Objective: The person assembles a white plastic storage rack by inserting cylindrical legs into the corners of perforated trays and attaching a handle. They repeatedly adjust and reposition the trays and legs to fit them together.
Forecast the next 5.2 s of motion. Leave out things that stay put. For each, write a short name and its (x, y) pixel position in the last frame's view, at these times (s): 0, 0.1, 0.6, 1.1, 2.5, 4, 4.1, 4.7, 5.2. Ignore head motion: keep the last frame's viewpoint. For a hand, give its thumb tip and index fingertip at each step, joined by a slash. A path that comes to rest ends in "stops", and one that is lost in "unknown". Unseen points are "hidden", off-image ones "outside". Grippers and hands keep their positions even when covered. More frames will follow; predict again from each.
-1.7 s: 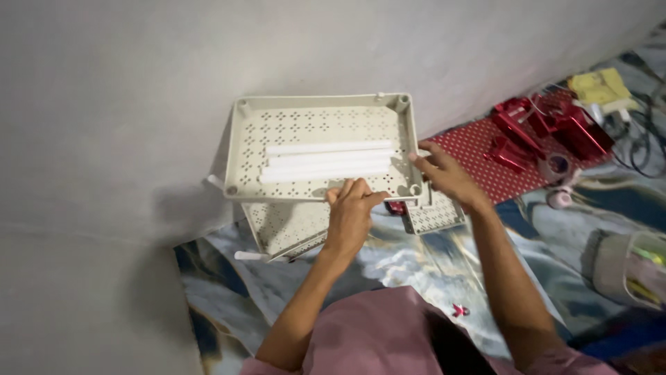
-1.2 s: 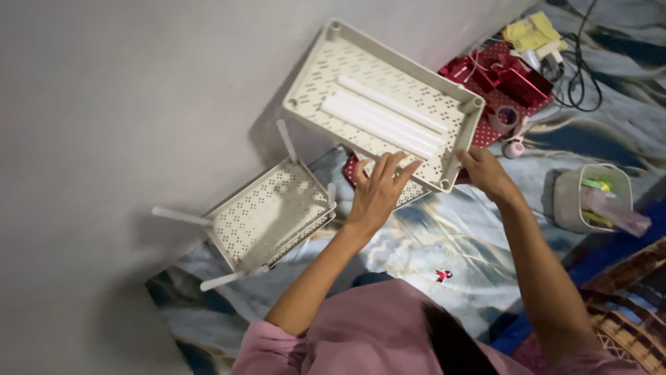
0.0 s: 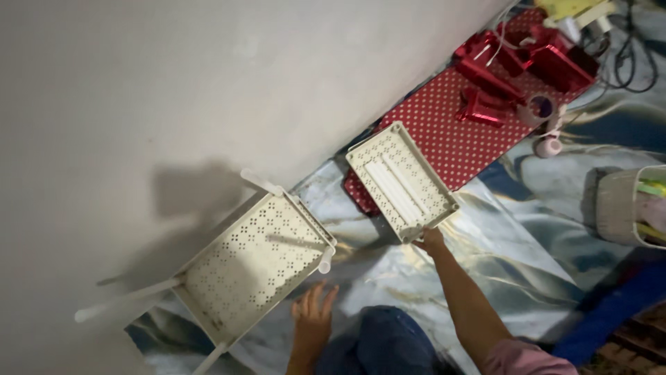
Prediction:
perforated tray with a bundle of white rods: (402, 182) (403, 184) (396, 188) (385, 198) stops
perforated rack tray: (253, 267) (253, 267) (256, 273) (263, 246) (269, 251) (271, 255) (268, 258) (271, 260) (276, 263)
white cylindrical leg: (327, 258) (327, 258) (327, 258) (328, 234) (319, 246) (299, 279) stops
white cylindrical leg: (261, 182) (261, 182) (261, 182) (261, 182) (261, 182) (275, 188) (279, 185) stops
left hand: (327, 307)/(333, 287) (319, 309)/(328, 289) (293, 309)/(296, 282) (299, 273)/(306, 253) (303, 267)/(307, 247) (278, 285)/(282, 262) stops
right hand: (419, 218)/(418, 215) (418, 219)/(417, 217) (403, 225)/(409, 215) (331, 245)/(333, 230) (304, 246)/(305, 249) (277, 187)/(289, 177) (277, 172)/(283, 180) (283, 169)/(283, 177) (283, 182)/(284, 185)

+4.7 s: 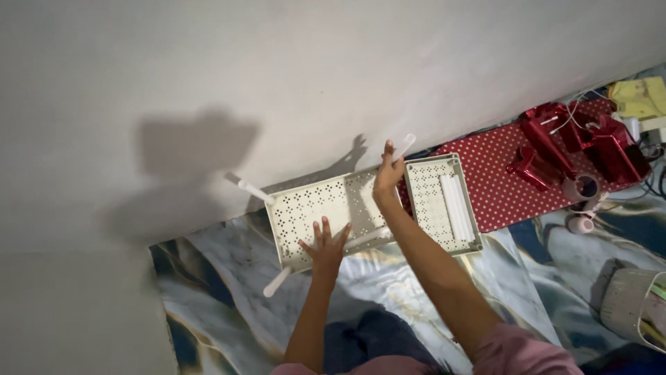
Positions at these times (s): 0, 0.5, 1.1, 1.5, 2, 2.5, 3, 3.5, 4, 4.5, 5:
perforated rack tray: (335, 218) (339, 221) (336, 217) (341, 213) (345, 215) (346, 213) (345, 216) (349, 214) stops
white cylindrical leg: (399, 152) (392, 155) (349, 194) (340, 224) (343, 238) stops
white cylindrical leg: (277, 281) (277, 281) (277, 281) (277, 281) (285, 274) (268, 287) (339, 220) (340, 230) stops
left hand: (333, 240)/(349, 222) (331, 243)/(349, 223) (331, 241)/(348, 224) (338, 269)/(334, 252) (299, 265)/(290, 244) (298, 264)/(294, 248) (321, 264)/(297, 238) (342, 265)/(315, 223) (331, 258)/(308, 222) (328, 245)/(303, 219) (322, 258)/(309, 220)
right hand: (390, 141)/(383, 149) (378, 154)/(378, 157) (348, 197)/(351, 190) (348, 221)/(342, 207) (279, 267)/(284, 261) (271, 285)/(272, 280) (340, 221)/(338, 210) (304, 204)/(308, 182) (254, 184)/(257, 186) (262, 180)/(267, 191) (253, 206)/(254, 203)

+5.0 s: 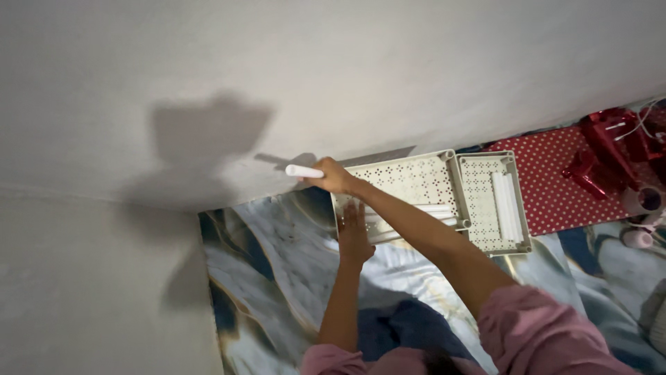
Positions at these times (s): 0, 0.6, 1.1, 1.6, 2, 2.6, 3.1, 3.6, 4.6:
perforated rack tray: (402, 198) (393, 198) (383, 195) (385, 194) (395, 190) (383, 195) (391, 198) (390, 198) (396, 196)
white cylindrical leg: (312, 173) (393, 197) (398, 203) stops
left hand: (369, 241)/(360, 202) (366, 240)/(356, 206) (342, 244)/(320, 224) (334, 237)/(327, 226) (338, 238)/(341, 227) (331, 248)/(327, 236) (333, 246)/(332, 234) (334, 244)/(338, 241) (347, 246)/(348, 237)
right hand: (309, 182)/(309, 181) (402, 199)/(409, 191) (406, 215)/(404, 198) (382, 241)/(376, 229) (359, 244)/(355, 236) (347, 257)/(348, 250) (352, 257)/(348, 251) (355, 259)/(350, 252) (345, 263)/(343, 243)

